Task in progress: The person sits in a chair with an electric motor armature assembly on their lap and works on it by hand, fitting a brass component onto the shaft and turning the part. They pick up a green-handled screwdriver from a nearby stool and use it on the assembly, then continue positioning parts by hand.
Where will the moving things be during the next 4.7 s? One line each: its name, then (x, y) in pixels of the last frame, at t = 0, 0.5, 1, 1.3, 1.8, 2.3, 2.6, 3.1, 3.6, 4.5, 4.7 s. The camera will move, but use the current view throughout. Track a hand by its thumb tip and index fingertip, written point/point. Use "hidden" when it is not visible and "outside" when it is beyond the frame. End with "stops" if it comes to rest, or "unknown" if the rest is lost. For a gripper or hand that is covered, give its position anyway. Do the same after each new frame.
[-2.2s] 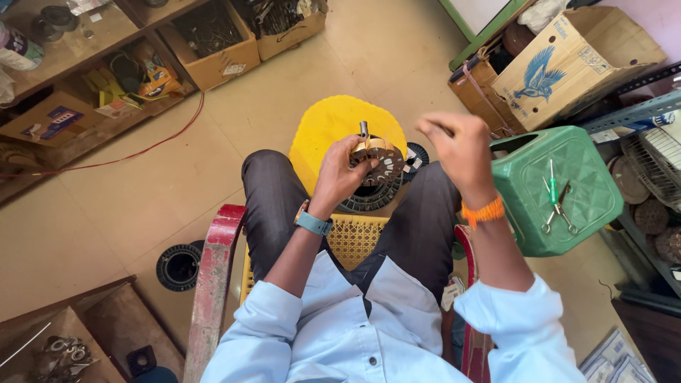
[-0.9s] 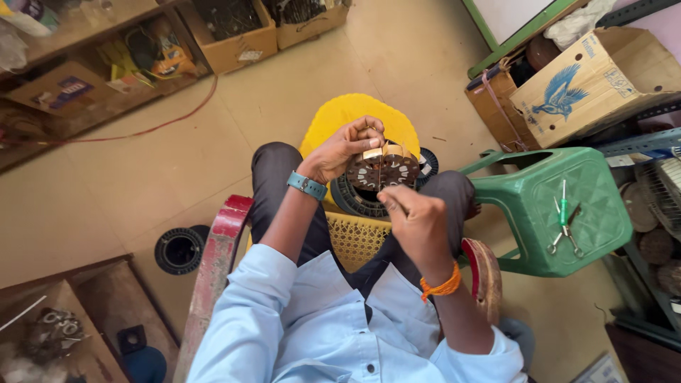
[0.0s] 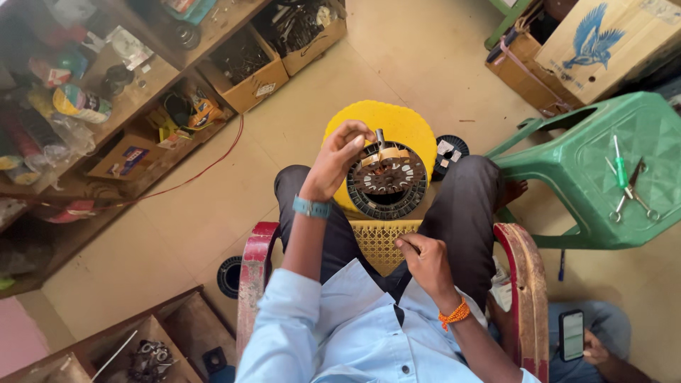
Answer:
round slotted motor armature with shaft: (387, 170) (388, 171) (392, 172) (393, 171) (393, 174) (393, 174) (396, 170) stops
thin copper winding wire: (389, 202) hidden hidden hidden hidden hidden (391, 176) (396, 182) (395, 168) (393, 146) (391, 136)
left hand: (367, 145)/(369, 134) (386, 178)/(381, 161) (392, 175)/(383, 159) (394, 175)/(384, 163) (370, 161)/(373, 139) (377, 149)/(377, 116) (387, 149)/(393, 130) (390, 144)/(393, 134) (400, 177)/(390, 155) (375, 151)/(374, 129) (383, 144)/(387, 124)
right hand: (398, 238)/(399, 239) (420, 211)/(424, 195) (414, 197)/(412, 197) (427, 158)/(428, 154) (391, 147)/(390, 144) (393, 153)/(401, 147) (392, 197)/(402, 198) (408, 207)/(410, 211) (445, 212)/(447, 212) (391, 132)/(392, 125) (391, 120)/(394, 111)

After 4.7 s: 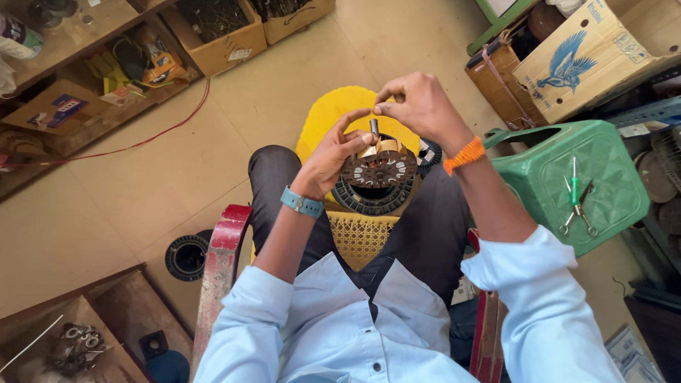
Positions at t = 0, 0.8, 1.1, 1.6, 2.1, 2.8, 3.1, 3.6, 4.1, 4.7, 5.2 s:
thin copper winding wire: (376, 128) hidden hidden hidden hidden hidden (388, 167) (382, 179) hidden hidden hidden
left hand: (367, 135)/(372, 114) (373, 153)/(379, 130) (387, 174)/(380, 150) (382, 163)/(373, 146) (360, 140)/(364, 118) (377, 134)/(382, 95) (376, 134)/(385, 108) (377, 132)/(384, 115) (383, 169)/(374, 144) (386, 163)/(377, 148) (376, 128)/(369, 103)
right hand: (378, 111)/(382, 102) (386, 208)/(387, 207) (409, 207)/(409, 205) (417, 120)/(419, 114) (386, 129)/(388, 121) (393, 169)/(400, 167) (398, 190)/(401, 189) (394, 203)/(395, 205) (409, 218)/(409, 220) (401, 104)/(404, 99) (393, 108)/(396, 100)

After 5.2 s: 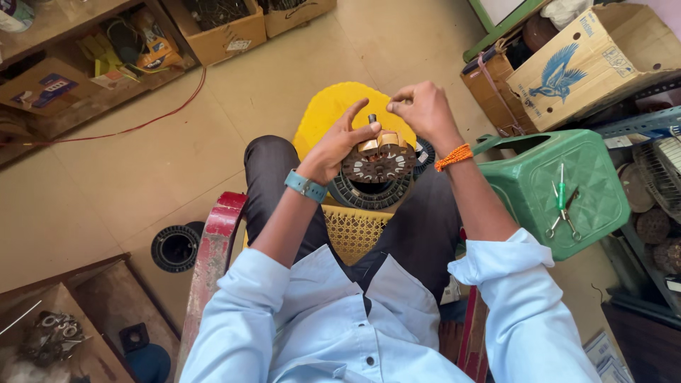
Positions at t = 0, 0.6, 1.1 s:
left hand: (374, 126)/(367, 101) (374, 129)/(370, 85) (382, 131)/(389, 99)
right hand: (390, 107)/(394, 100) (398, 115)/(404, 116) (398, 172)/(402, 174)

